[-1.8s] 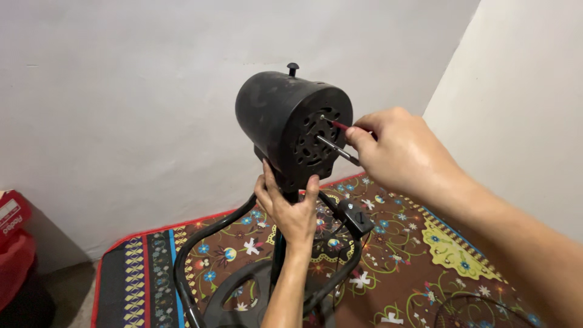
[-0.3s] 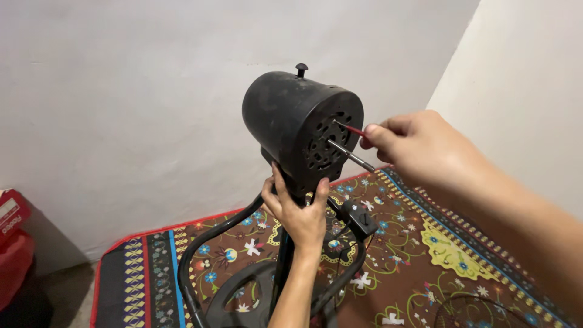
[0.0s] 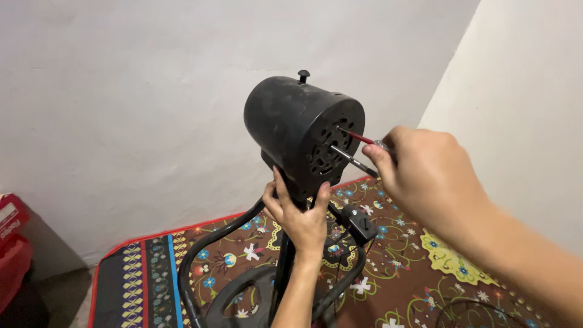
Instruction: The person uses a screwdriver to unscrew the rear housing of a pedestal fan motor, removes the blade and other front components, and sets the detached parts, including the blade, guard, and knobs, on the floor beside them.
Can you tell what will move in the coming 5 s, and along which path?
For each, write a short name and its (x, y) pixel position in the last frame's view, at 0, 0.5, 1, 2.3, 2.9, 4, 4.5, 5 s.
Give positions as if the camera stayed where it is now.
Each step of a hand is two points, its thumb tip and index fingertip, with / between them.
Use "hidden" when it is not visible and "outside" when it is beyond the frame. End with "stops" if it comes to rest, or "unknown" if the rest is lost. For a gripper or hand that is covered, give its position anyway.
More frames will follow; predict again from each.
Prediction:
red screwdriver with clear handle: (372, 142) (364, 142) (356, 138) (346, 138) (362, 139) (339, 220) (237, 325) outside
black pedestal fan motor head: (304, 130) (305, 129) (300, 129) (301, 130) (307, 129) (312, 159) stops
left hand: (330, 186)/(276, 169) (329, 184)/(275, 167) (326, 184)/(273, 167) (326, 186)/(273, 169) (331, 186)/(281, 168) (279, 230)/(253, 212) outside outside
right hand: (370, 149)/(393, 159) (370, 153)/(381, 177) (358, 130)/(363, 163) (361, 154)/(366, 153) (372, 139)/(361, 156) (338, 224)/(333, 227) outside outside

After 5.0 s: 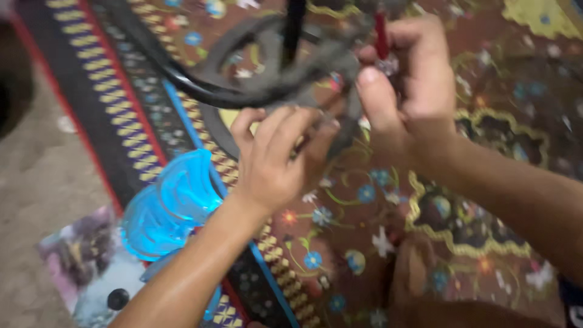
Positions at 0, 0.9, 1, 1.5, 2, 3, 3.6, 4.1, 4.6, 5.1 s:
red screwdriver with clear handle: (383, 53) (481, 222) (470, 229) (430, 246) (410, 186) (385, 156) hidden hidden hidden hidden
left hand: (320, 137)/(333, 126) (391, 214)/(394, 199) (401, 223)/(406, 205) (379, 242)/(376, 231) (343, 209)/(341, 194) (337, 192)/(337, 175) unknown
right hand: (363, 71)/(375, 40) (479, 229)/(481, 219) (471, 238)/(472, 231) (431, 252)/(431, 244) (406, 187)/(409, 179) (380, 159)/(382, 152) unknown

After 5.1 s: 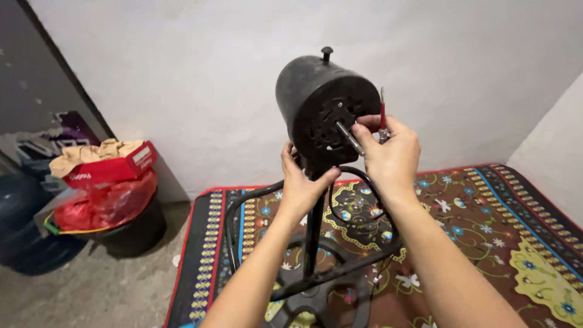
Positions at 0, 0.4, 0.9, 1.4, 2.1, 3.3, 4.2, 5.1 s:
red screwdriver with clear handle: (383, 122) (393, 113) (393, 113) (387, 150) (380, 150) (382, 154) (382, 149) (387, 138)
left hand: (337, 171)/(288, 139) (338, 169)/(311, 147) (341, 166)/(298, 143) (345, 156)/(295, 142) (346, 154)/(298, 137) stops
right hand: (357, 126)/(362, 122) (359, 126)/(371, 125) (361, 127)/(372, 124) (387, 163)/(395, 151) (381, 157)/(389, 148) (383, 161)/(392, 151) (382, 156)/(390, 143) (387, 147)/(402, 132)

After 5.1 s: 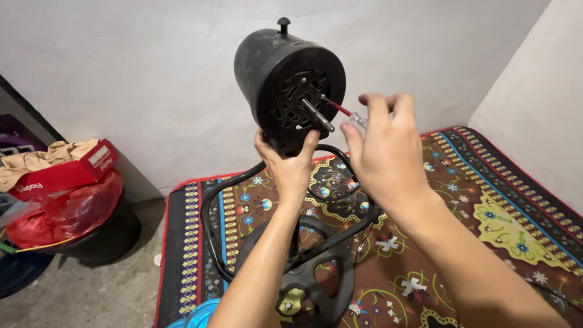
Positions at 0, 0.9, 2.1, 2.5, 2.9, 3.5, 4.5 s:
right hand: (351, 124)/(365, 107) (352, 116)/(350, 132) (352, 120)/(362, 121) (349, 124)/(355, 116) (356, 124)/(367, 108) (355, 123)/(368, 128) (356, 114)/(372, 119)

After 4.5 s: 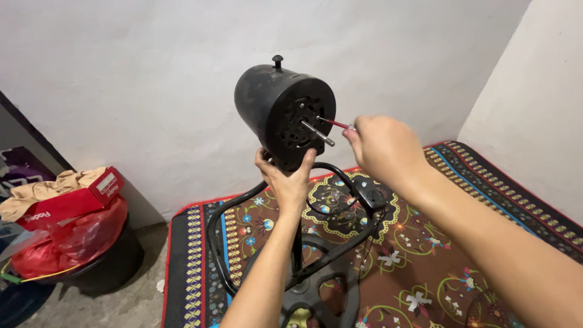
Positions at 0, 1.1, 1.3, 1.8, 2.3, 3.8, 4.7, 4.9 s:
red screwdriver with clear handle: (344, 126) (337, 128) (338, 128) (344, 129) (348, 131) (332, 175) outside outside
left hand: (313, 152)/(263, 148) (312, 154)/(261, 146) (312, 154)/(262, 147) (312, 153)/(261, 146) (312, 153)/(263, 145) (306, 180)/(255, 166) outside outside
right hand: (347, 131)/(361, 136) (344, 127)/(350, 145) (345, 125)/(342, 145) (341, 132)/(358, 144) (348, 132)/(361, 141) (333, 180)/(329, 197) outside outside

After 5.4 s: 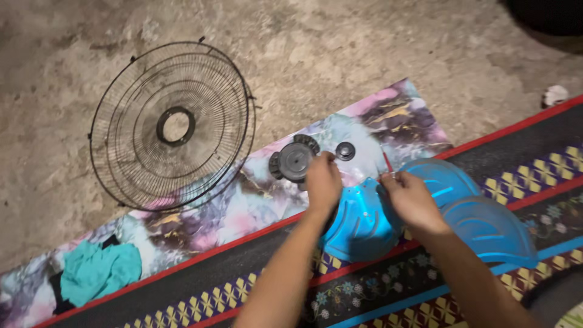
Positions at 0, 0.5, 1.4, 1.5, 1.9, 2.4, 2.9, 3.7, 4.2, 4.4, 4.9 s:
red screwdriver with clear handle: (389, 168) (364, 173) (346, 189) (352, 194) (374, 225) (410, 253) (435, 263) (535, 319) outside outside outside
left hand: (330, 162)/(332, 156) (318, 182)/(320, 175) (276, 209)/(268, 195) (282, 208)/(277, 194) (316, 207)/(316, 197) (370, 210)/(371, 197) (393, 223)/(397, 212) (469, 278)/(478, 264) outside outside outside
right hand: (384, 174)/(383, 184) (359, 183)/(359, 192) (343, 200)/(347, 212) (347, 200)/(351, 206) (367, 231)/(373, 233) (406, 261)/(413, 258) (430, 278)/(432, 274) (525, 325)/(513, 322) outside outside outside

